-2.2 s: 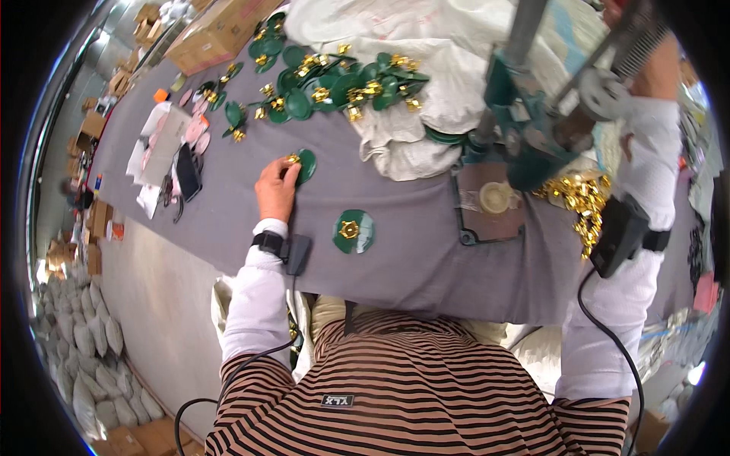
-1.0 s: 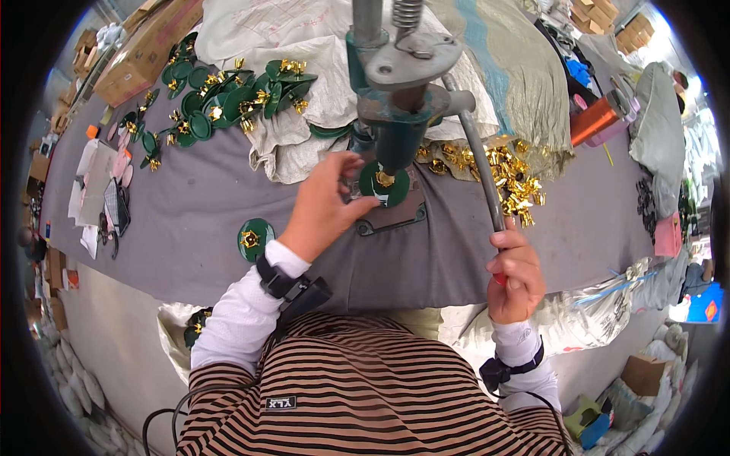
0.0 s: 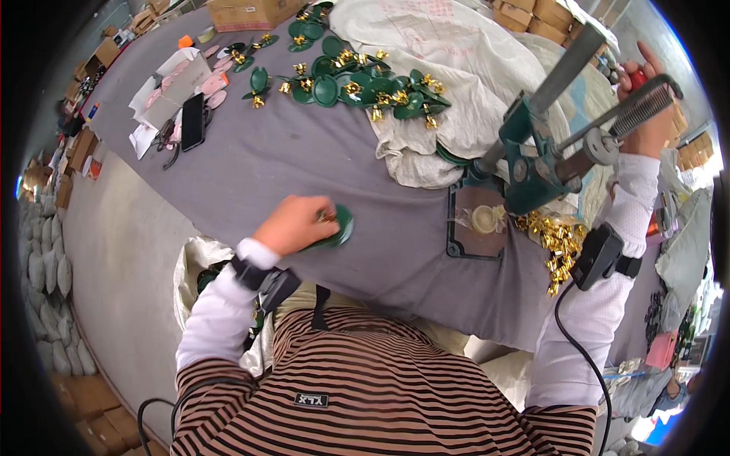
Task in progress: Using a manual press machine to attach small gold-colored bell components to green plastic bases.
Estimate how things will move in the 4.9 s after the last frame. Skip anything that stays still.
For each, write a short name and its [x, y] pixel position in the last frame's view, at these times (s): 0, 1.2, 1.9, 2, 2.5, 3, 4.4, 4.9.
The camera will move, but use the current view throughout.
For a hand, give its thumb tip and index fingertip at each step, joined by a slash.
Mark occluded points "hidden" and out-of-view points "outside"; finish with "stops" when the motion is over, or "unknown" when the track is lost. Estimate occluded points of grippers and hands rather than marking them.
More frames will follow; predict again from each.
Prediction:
metal press lever with red knob: [605, 116] [619, 156] [610, 124] [610, 123] [603, 142] [599, 153] hidden hidden
left hand: [332, 230]/[324, 219] [336, 77]/[335, 83] [366, 110]/[389, 94] [369, 111]/[385, 89] [411, 223]/[414, 189] [413, 214]/[422, 201] [412, 206]/[419, 195] [414, 208]/[423, 194]
right hand: [650, 66]/[637, 44] [665, 91]/[661, 75] [650, 75]/[641, 53] [651, 75]/[643, 54] [652, 69]/[639, 44] [652, 69]/[643, 42] unknown

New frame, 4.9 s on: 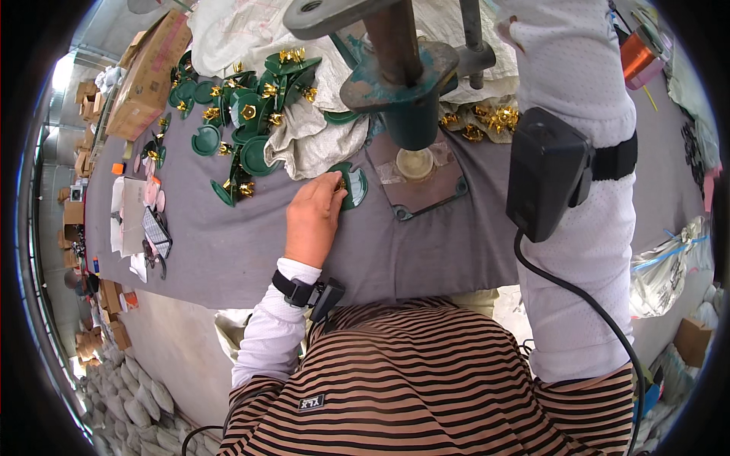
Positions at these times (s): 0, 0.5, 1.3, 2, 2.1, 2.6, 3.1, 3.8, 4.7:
green base with gold bell: [351, 186] [356, 186] [413, 162] [413, 161] [384, 179] [330, 216] stops
green base with gold bell: [260, 155] [260, 155] [260, 155] [260, 155] [260, 155] [273, 155] [288, 189] [425, 159] [417, 163]
left hand: [341, 192]/[338, 175] [348, 187]/[348, 171] [420, 172]/[376, 114] [420, 165]/[383, 114] [392, 180]/[356, 133] [262, 161]/[251, 145] [284, 196]/[266, 187] [422, 163]/[393, 120] [420, 167]/[392, 129]

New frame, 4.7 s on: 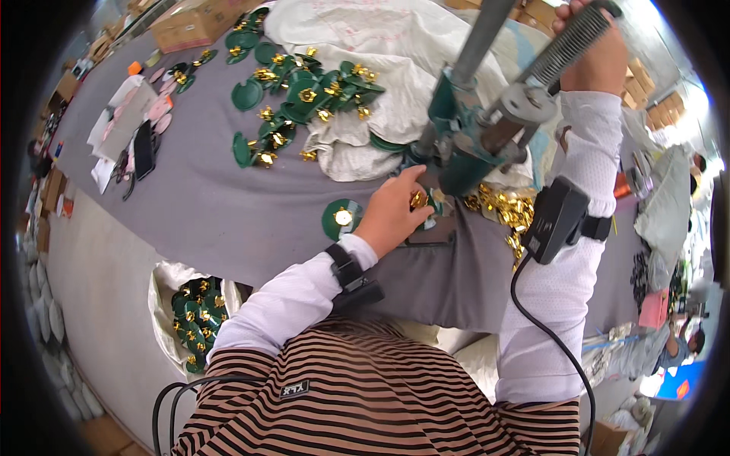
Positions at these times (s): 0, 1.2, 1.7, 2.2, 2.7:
metal press lever with red knob: [547, 57] [552, 86] [552, 83] [532, 116] [573, 221]
green base with gold bell: [244, 149] [241, 158] [241, 191] [423, 206] [429, 207]
left hand: [429, 211]/[422, 173] [250, 142]/[246, 136] [249, 198]/[240, 180] [421, 208]/[419, 185] [424, 213]/[427, 170]
right hand: [595, 9]/outside [578, 8]/outside [581, 8]/outside outside [618, 266]/[609, 241]

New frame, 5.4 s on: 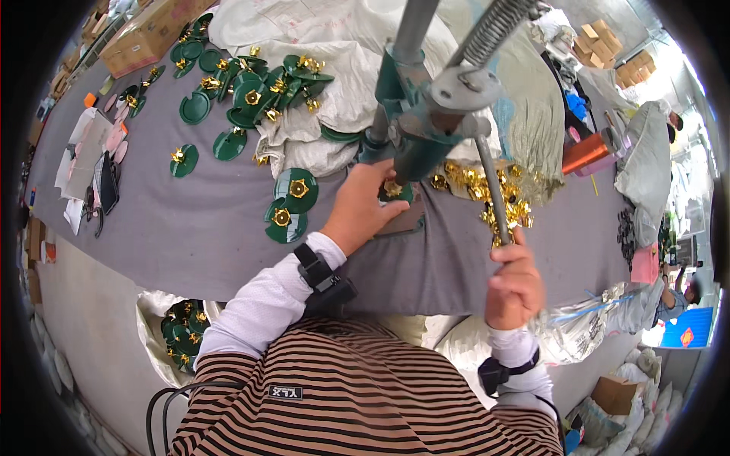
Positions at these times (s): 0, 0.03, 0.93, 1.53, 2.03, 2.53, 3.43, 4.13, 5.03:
metal press lever with red knob: [493, 188] [499, 187] [521, 43] [507, 55] [513, 73] [499, 188] [535, 62] [491, 44] [531, 132]
green base with gold bell: [285, 220] [285, 220] [282, 236] hidden hidden hidden hidden hidden hidden
green base with gold bell: [396, 194] [395, 193] [268, 226] hidden hidden hidden hidden hidden hidden
green base with gold bell: [297, 189] [297, 189] [297, 189] [297, 189] [399, 195] [396, 193] [280, 224] stops
green base with gold bell: [184, 160] [184, 160] [184, 160] [184, 160] [184, 160] [184, 160] [184, 160] [399, 197] [397, 196]
left hand: [403, 206]/[394, 164] [403, 205]/[393, 165] [277, 233]/[269, 221] [264, 223]/[255, 200] [398, 193]/[393, 158] [399, 207]/[392, 155] [221, 177]/[213, 154] [402, 201]/[392, 149] [407, 201]/[398, 157]
right hand: [511, 288]/[504, 285] [527, 285]/[518, 283] outside outside outside [529, 293]/[521, 287] outside outside [650, 134]/[621, 107]

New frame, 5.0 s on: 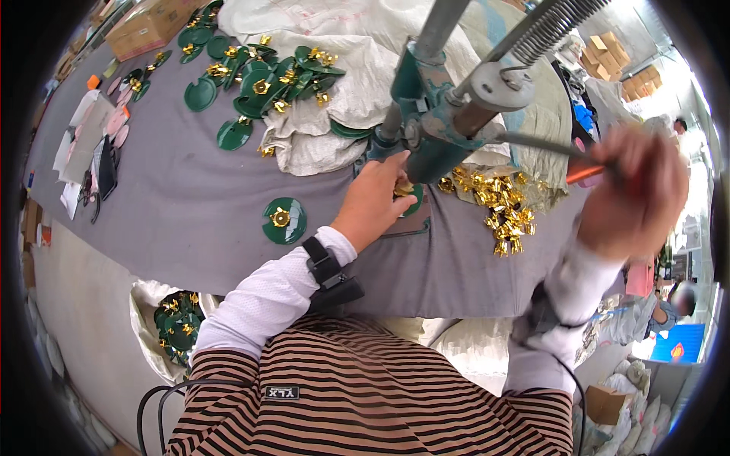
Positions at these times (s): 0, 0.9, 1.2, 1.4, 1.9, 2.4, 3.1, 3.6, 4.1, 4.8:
metal press lever with red knob: [553, 146] [545, 70] [548, 74] [549, 68] [519, 47] [518, 103] [534, 193] [538, 56] [538, 57] [537, 96]
green base with gold bell: [284, 219] [176, 301] hidden hidden hidden hidden hidden hidden hidden hidden
green base with gold bell: [408, 197] [174, 289] hidden hidden hidden hidden hidden hidden hidden hidden
green base with gold bell: hidden hidden hidden hidden [370, 189] [409, 196] [410, 197] [314, 210] [307, 208] [307, 208]
left hand: [417, 202]/[410, 157] [181, 294]/[174, 287] [213, 170]/[211, 155] [256, 89]/[268, 72] [359, 193]/[361, 167] [405, 198]/[406, 167] [414, 202]/[410, 174] [317, 214]/[320, 184] [283, 102]/[286, 90] [407, 202]/[396, 174]
right hand: [666, 160]/[641, 131] outside outside outside outside outside [577, 281]/[565, 274] outside outside outside

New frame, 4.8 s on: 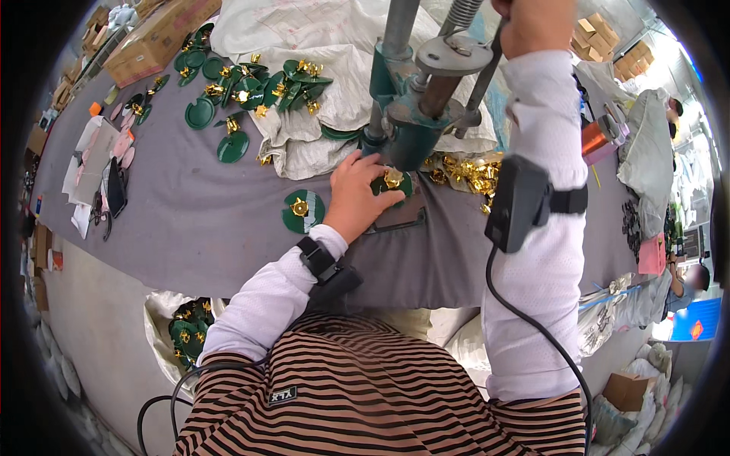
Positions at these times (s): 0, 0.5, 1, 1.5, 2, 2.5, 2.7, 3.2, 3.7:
metal press lever with red knob: [488, 71] [483, 172] [490, 32] [497, 33] [505, 41] [515, 39] [462, 29] [518, 122] [507, 142]
green base with gold bell: [302, 210] [302, 210] [302, 210] [248, 252] hidden hidden hidden hidden hidden
green base with gold bell: [392, 185] [385, 186] [362, 208] [236, 244] hidden hidden hidden hidden hidden
green base with gold bell: hidden hidden hidden hidden hidden [279, 166] [369, 201] [386, 188] [394, 189]
left hand: [393, 196]/[380, 171] [387, 203]/[379, 164] [371, 203]/[360, 172] [244, 254]/[237, 243] [206, 161]/[216, 146] [273, 180]/[264, 156] [371, 212]/[365, 189] [368, 200]/[355, 165] [396, 197]/[389, 162]
right hand: outside [503, 265]/[498, 269] outside outside outside outside outside [631, 146]/[603, 127] [605, 194]/[592, 174]

